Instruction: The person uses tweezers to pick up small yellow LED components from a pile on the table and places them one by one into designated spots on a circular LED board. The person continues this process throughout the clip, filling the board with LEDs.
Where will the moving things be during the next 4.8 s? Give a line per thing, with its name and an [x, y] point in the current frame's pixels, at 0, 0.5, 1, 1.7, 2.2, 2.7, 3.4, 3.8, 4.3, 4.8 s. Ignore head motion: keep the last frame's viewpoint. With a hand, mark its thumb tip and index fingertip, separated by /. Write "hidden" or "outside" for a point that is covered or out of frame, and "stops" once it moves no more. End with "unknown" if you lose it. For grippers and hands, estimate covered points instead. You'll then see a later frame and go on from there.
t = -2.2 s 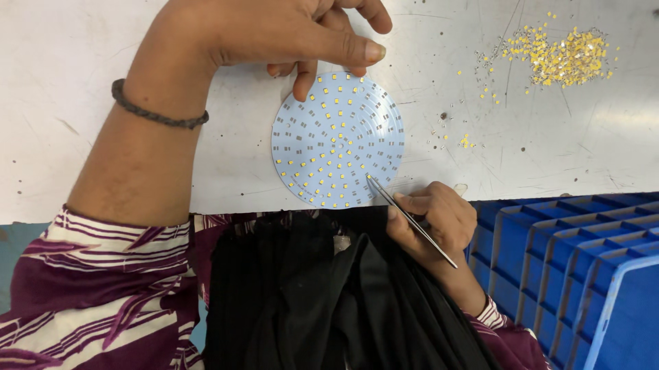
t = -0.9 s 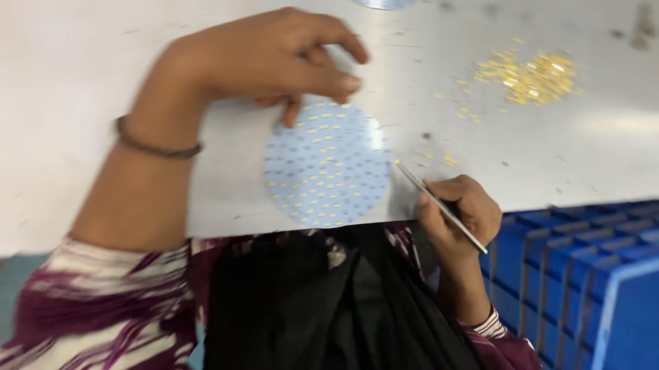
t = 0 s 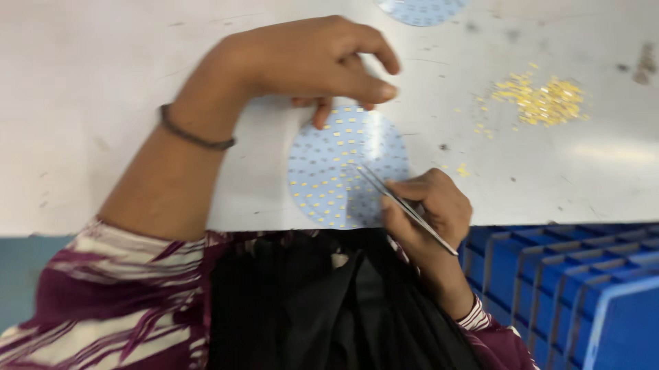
metal tweezers: [407, 209] [483, 211] [476, 216] [384, 243] [485, 216] [487, 210] [464, 226] [396, 234] [471, 232] [477, 222]
left hand: [385, 95]/[386, 69] [387, 95]/[389, 70] [388, 96]/[393, 73] [379, 92]/[377, 64] [363, 85]/[372, 62] [354, 78]/[363, 58] [358, 65]/[371, 40] [380, 69]/[347, 76] [369, 65]/[381, 39] [362, 70]/[371, 51]
right hand: [386, 195]/[399, 190] [462, 196]/[474, 193] [453, 198]/[466, 198] [369, 221]/[383, 224] [469, 197]/[479, 199] [473, 189]/[483, 190] [447, 199]/[457, 205] [378, 215]/[390, 216] [450, 200]/[462, 206] [460, 200]/[472, 202]

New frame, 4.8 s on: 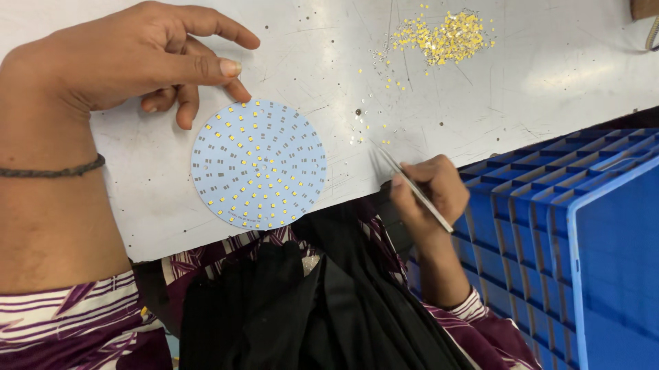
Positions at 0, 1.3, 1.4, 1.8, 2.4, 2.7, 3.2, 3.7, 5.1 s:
metal tweezers: [416, 190] [330, 242] [330, 240] [415, 180] [411, 170] [409, 169] [368, 227] [340, 242] [424, 185]
left hand: [234, 68]/[250, 44] [233, 73]/[221, 88] [237, 72]/[225, 84] [230, 66]/[248, 37] [234, 68]/[248, 43] [234, 67]/[249, 40] [229, 57]/[234, 40] [232, 64]/[219, 81] [230, 72]/[244, 43]
right hand: [394, 172]/[406, 172] [305, 224]/[318, 221] [306, 223]/[319, 221] [396, 162]/[407, 161] [391, 152]/[401, 150] [391, 150]/[401, 150] [342, 204]/[356, 205] [314, 226]/[327, 222] [400, 171]/[413, 170]

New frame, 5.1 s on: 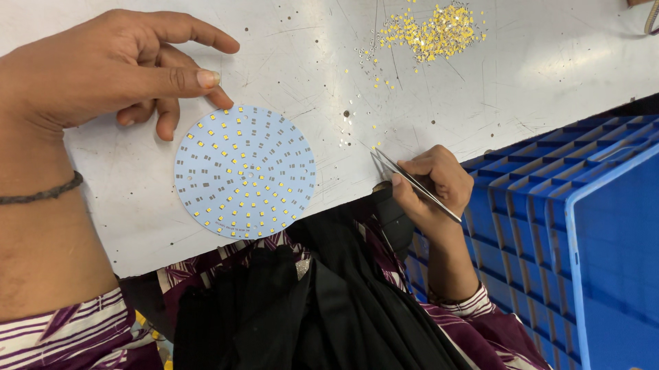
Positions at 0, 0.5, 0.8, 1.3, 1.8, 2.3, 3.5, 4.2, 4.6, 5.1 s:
metal tweezers: [417, 185] [366, 220] [347, 232] [340, 242] [416, 188] [415, 184] [423, 178] [416, 172] [352, 197] [275, 193]
left hand: [210, 81]/[225, 50] [200, 73]/[216, 43] [210, 81]/[206, 86] [208, 79]/[213, 69] [212, 84]/[228, 53] [211, 85]/[225, 57] [209, 87]/[230, 54] [215, 91]/[230, 58] [211, 92]/[227, 57] [218, 103]/[229, 61]
right hand: [393, 171]/[406, 170] [339, 210]/[352, 205] [318, 222]/[335, 217] [313, 228]/[329, 225] [395, 171]/[409, 175] [396, 168]/[407, 170] [397, 162]/[408, 162] [396, 156]/[407, 156] [323, 185]/[336, 181] [249, 192]/[253, 182]

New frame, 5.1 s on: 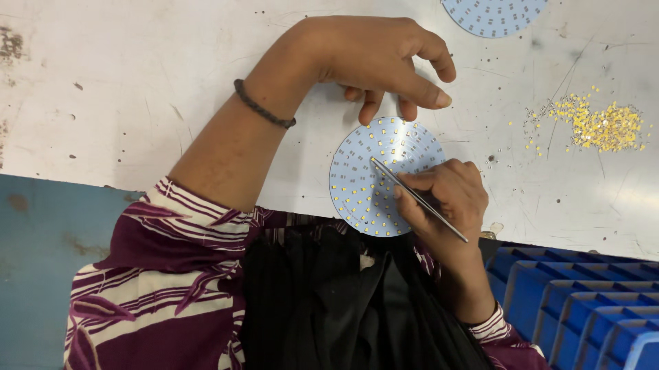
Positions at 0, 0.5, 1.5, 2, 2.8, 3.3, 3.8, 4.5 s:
metal tweezers: [419, 199] [452, 213] outside [579, 205] [503, 229] [494, 229] [471, 228] [503, 216]
left hand: [436, 108]/[439, 75] [432, 107]/[436, 75] [449, 106]/[443, 80] [439, 105]/[441, 78] [435, 106]/[439, 77] [426, 103]/[434, 74] [429, 97]/[432, 70] [432, 102]/[439, 75]
right hand: [394, 188]/[404, 182] [424, 191]/[435, 190] outside [568, 189]/[560, 187] [478, 210]/[491, 209] [466, 212]/[479, 211] [444, 220]/[454, 215] [476, 201]/[490, 197]

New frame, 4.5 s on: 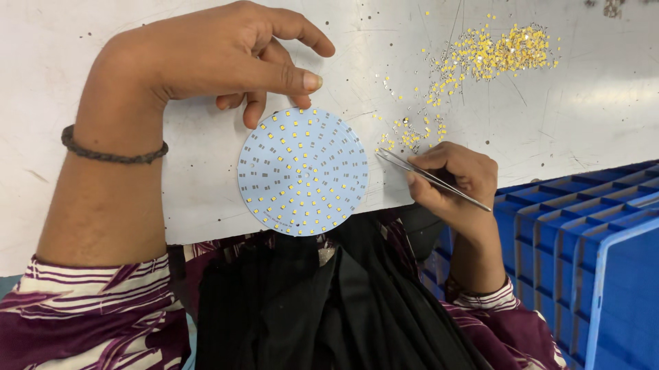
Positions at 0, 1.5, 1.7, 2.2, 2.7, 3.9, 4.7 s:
metal tweezers: [435, 181] [385, 211] [440, 174] [433, 173] [418, 191] [413, 167] [413, 196]
right hand: [406, 173]/[418, 164] [362, 201]/[372, 193] [414, 160]/[422, 156] [410, 160]/[419, 152] [390, 178]/[400, 174] [389, 158]/[397, 146] [384, 193]/[397, 187]

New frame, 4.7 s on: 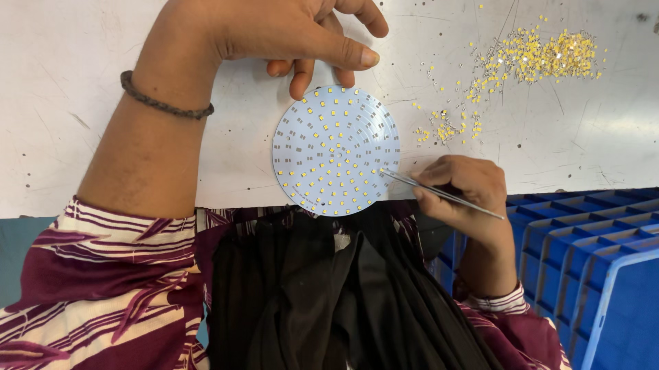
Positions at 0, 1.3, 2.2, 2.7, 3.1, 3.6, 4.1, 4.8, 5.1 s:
metal tweezers: [442, 193] [467, 151] [470, 187] [452, 180] [473, 145] [464, 146] [465, 148] [422, 173] [435, 174]
left hand: [366, 57]/[372, 23] [371, 64]/[382, 35] [365, 49]/[374, 19] [367, 53]/[373, 18] [374, 58]/[380, 27] [371, 60]/[380, 29] [373, 59]/[380, 26] [367, 56]/[369, 18] [362, 63]/[370, 26]
right hand: [412, 187]/[427, 183] [443, 142]/[453, 133] [441, 183]/[450, 178] [424, 178]/[433, 170] [448, 132]/[459, 124] [439, 138]/[451, 125] [438, 137]/[450, 129] [392, 175]/[399, 162] [409, 167]/[421, 157]

